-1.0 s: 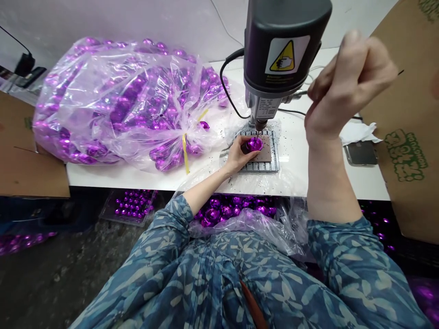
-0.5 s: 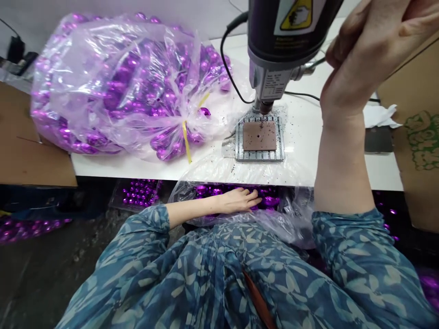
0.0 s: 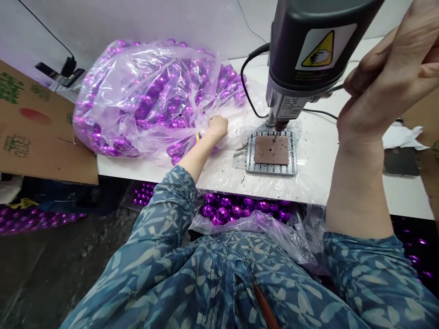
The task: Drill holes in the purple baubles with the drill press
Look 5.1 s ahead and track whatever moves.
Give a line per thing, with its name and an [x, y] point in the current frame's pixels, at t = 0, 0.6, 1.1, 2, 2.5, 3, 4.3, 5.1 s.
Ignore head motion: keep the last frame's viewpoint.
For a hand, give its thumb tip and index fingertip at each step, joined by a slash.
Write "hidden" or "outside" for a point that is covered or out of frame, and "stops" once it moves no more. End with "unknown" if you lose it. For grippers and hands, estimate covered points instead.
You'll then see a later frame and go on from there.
shiny purple bauble: [235, 133] [250, 139] [263, 135] [277, 146] [276, 144] [276, 144] hidden hidden
drill press feed lever: [338, 88] [338, 88] [338, 89] [338, 90] [332, 97] [330, 101] [338, 87] [345, 79]
left hand: [227, 128]/[229, 123] [255, 140]/[246, 133] [263, 134]/[253, 130] [275, 154]/[271, 139] [275, 154]/[271, 139] [276, 154]/[270, 139] [275, 213]/[284, 218] unknown
right hand: outside/[384, 54] outside/[378, 59] [436, 1]/[377, 62] outside/[377, 63] [397, 71]/[367, 116] [359, 109]/[345, 131] outside/[378, 61] outside/[374, 73]

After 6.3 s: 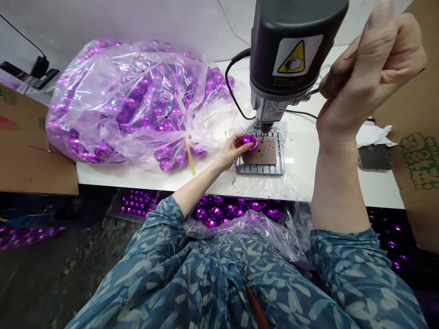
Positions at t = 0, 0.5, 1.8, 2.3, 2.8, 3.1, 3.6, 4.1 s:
shiny purple bauble: [250, 143] [256, 143] [261, 147] [262, 147] [248, 205] hidden hidden hidden
drill press feed lever: [315, 91] [315, 92] [309, 103] [308, 106] [310, 99] [311, 93] [313, 91] [316, 88]
left hand: [253, 143]/[247, 136] [260, 149]/[255, 136] [264, 155]/[259, 140] [265, 154]/[259, 140] [246, 209]/[253, 203] [231, 222]/[244, 221] [216, 117]/[219, 112] [218, 104]/[217, 103]
right hand: [396, 6]/[349, 68] [395, 13]/[348, 68] [337, 106]/[336, 128] [334, 109]/[319, 130] unknown

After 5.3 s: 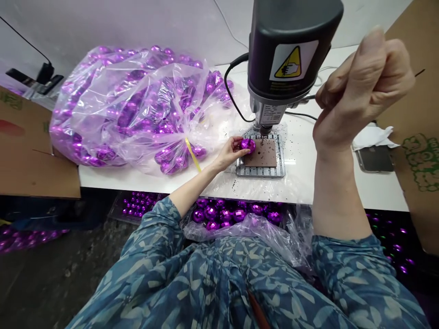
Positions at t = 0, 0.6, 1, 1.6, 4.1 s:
shiny purple bauble: [248, 146] [258, 146] [262, 149] [261, 149] hidden
left hand: [250, 149]/[244, 139] [261, 155]/[256, 140] [264, 158]/[262, 142] [267, 157]/[261, 142] [205, 116]/[204, 111]
right hand: [380, 34]/[343, 85] [380, 34]/[343, 85] [374, 39]/[338, 86] [361, 76]/[338, 116] [380, 6]/[349, 66]

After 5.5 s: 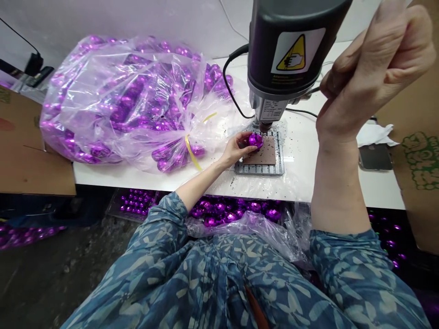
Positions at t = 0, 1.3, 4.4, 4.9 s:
drill press feed lever: [316, 90] [309, 99] [317, 87] [317, 88]
left hand: [258, 147]/[254, 134] [264, 153]/[259, 139] unknown
right hand: [400, 1]/[355, 62] [360, 84]/[346, 120] outside/[355, 67] [379, 2]/[351, 63]

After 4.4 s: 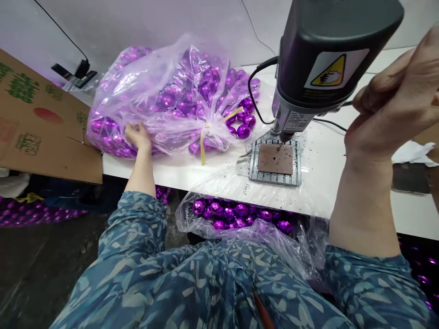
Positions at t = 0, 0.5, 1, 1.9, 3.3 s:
shiny purple bauble: [243, 132] [243, 132] [240, 133] [260, 147] [277, 155]
drill press feed lever: [347, 103] [346, 104] [347, 104] [345, 107] [339, 113]
right hand: [434, 22]/[392, 86] [425, 25]/[389, 82] [437, 16]/[388, 81] outside/[396, 83] [417, 89]/[374, 129]

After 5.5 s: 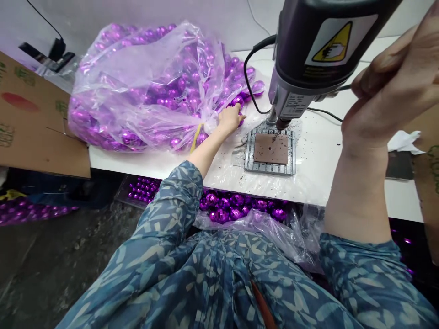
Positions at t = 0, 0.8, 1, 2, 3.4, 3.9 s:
shiny purple bauble: [239, 119] [260, 132] [267, 136] [275, 144] [224, 208] hidden
left hand: [242, 117]/[242, 111] [262, 129]/[254, 126] [269, 137]/[263, 131] [277, 153]/[273, 137] [223, 216]/[227, 205] unknown

